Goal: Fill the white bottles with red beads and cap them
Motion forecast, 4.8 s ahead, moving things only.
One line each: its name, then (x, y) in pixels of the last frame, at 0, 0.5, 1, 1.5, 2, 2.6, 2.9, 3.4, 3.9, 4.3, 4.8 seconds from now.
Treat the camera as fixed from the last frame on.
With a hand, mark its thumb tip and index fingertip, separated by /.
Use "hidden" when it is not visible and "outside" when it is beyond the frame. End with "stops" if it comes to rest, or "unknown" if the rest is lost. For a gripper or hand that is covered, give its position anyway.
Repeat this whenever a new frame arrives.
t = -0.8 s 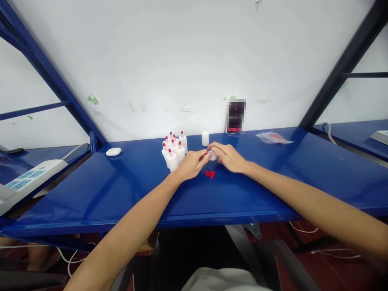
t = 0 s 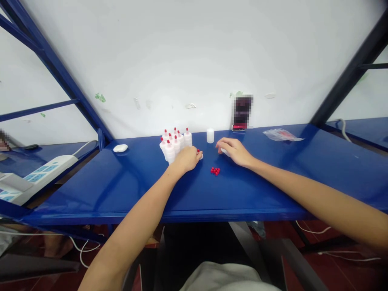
stack of white nozzle caps: (224, 150) hidden hidden hidden hidden hidden hidden hidden (218, 155) (226, 151) (221, 150)
white nozzle cap: hidden hidden hidden (206, 144) (200, 152) stops
white nozzle cap: hidden hidden hidden hidden hidden hidden hidden (203, 141) (201, 149) stops
left hand: (202, 153)/(196, 162) (221, 156)/(217, 160) (221, 160)/(217, 162) (206, 143)/(201, 149) (206, 147)/(195, 155) (219, 155)/(214, 157) (220, 159)/(216, 159) (204, 135)/(199, 139) (205, 143)/(201, 140) (211, 171)/(215, 167) (211, 171)/(213, 173)
right hand: (218, 143)/(218, 150) (216, 149)/(220, 165) (216, 155)/(220, 165) (219, 143)/(217, 153) (220, 145)/(221, 154) (214, 153)/(216, 162) (213, 156)/(215, 161) (216, 149)/(211, 151) (215, 159)/(210, 154) (224, 152)/(223, 151) (220, 154)/(215, 149)

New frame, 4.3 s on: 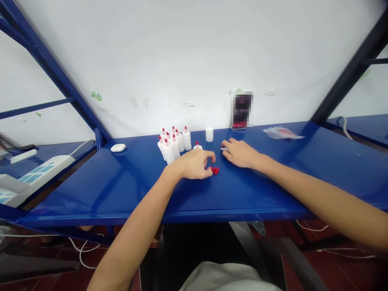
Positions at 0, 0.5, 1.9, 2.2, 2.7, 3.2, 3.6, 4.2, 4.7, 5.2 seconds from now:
stack of white nozzle caps: (209, 134) (209, 134) (209, 134) (209, 134) (209, 134) (209, 134) (209, 134) (209, 134) (209, 137) (222, 151)
white nozzle cap: hidden hidden (195, 135) (200, 141) (199, 144) (198, 144) (198, 144) (198, 144) hidden hidden
white nozzle cap: hidden hidden hidden hidden hidden (216, 148) (208, 142) (197, 135) (197, 137) (196, 140)
left hand: (210, 170)/(214, 165) (210, 170)/(212, 172) (192, 132)/(193, 129) (197, 139)/(201, 136) (197, 141)/(199, 137) (217, 148)/(218, 142) (215, 152)/(222, 145) (195, 129)/(196, 129) (198, 135)/(200, 130) (220, 142)/(211, 155)
right hand: (223, 150)/(222, 150) (219, 152)/(214, 147) (216, 142)/(213, 145) (215, 143)/(212, 146) (214, 146)/(211, 149) (216, 143)/(210, 150) (213, 150)/(212, 154) (217, 137)/(219, 126) (207, 130)/(206, 132) (215, 146)/(216, 149)

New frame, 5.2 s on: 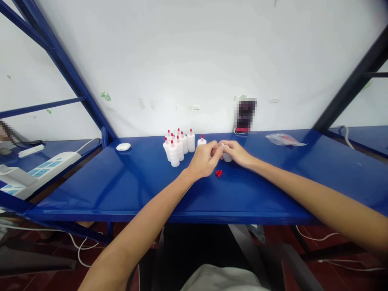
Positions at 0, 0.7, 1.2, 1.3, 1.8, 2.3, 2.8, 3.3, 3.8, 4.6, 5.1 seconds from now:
small red tip: hidden hidden hidden hidden hidden (215, 169) (219, 148) (209, 153) (200, 158) hidden hidden
left hand: (225, 146)/(216, 157) (213, 147)/(215, 152) (213, 161)/(204, 169) (211, 165)/(203, 170) (216, 173)/(220, 174) (216, 169)/(218, 169) (220, 150)/(221, 149) (220, 156)/(224, 155) (201, 161)/(203, 161) (224, 156)/(231, 152) (217, 150)/(218, 150)
right hand: (219, 149)/(220, 152) (223, 146)/(221, 147) (222, 152)/(220, 156) (222, 154)/(219, 157) (223, 156)/(217, 150) (222, 157)/(216, 152) (219, 155)/(219, 157) (216, 152)/(218, 162) (216, 148)/(219, 157) (221, 154)/(213, 157) (221, 152)/(215, 154)

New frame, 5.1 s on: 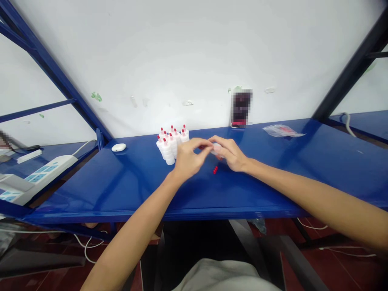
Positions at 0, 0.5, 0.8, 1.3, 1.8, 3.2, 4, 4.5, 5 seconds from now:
stack of white nozzle caps: hidden (233, 146) hidden hidden hidden (218, 156) stops
white nozzle cap: (216, 149) (195, 158) stops
white nozzle cap: hidden hidden hidden hidden hidden hidden hidden (198, 145) (192, 151)
left hand: (210, 146)/(211, 146) (197, 154)/(198, 153) (204, 160)/(206, 156) (224, 171)/(213, 170) (216, 157)/(212, 161) (201, 148)/(187, 157) (215, 163)/(209, 163) (201, 140)/(189, 150) (198, 144)/(183, 151)
right hand: (214, 148)/(209, 150) (229, 138)/(222, 140) (215, 145)/(212, 149) (213, 144)/(213, 149) (212, 151)/(219, 164) (211, 149)/(204, 150) (212, 162)/(200, 152) (211, 147)/(204, 140) (211, 147)/(203, 141)

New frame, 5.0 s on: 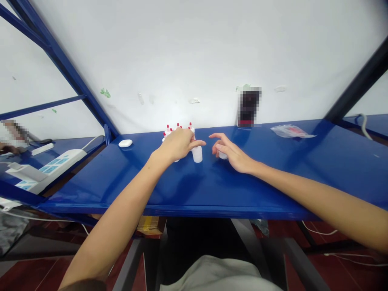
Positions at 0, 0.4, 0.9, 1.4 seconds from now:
left hand: (204, 142)/(188, 148) (223, 158)/(214, 160) (218, 158)/(216, 161) (215, 154)/(217, 154)
right hand: (216, 145)/(209, 140) (219, 157)/(207, 142) (217, 158)/(206, 144) (217, 151)/(210, 137)

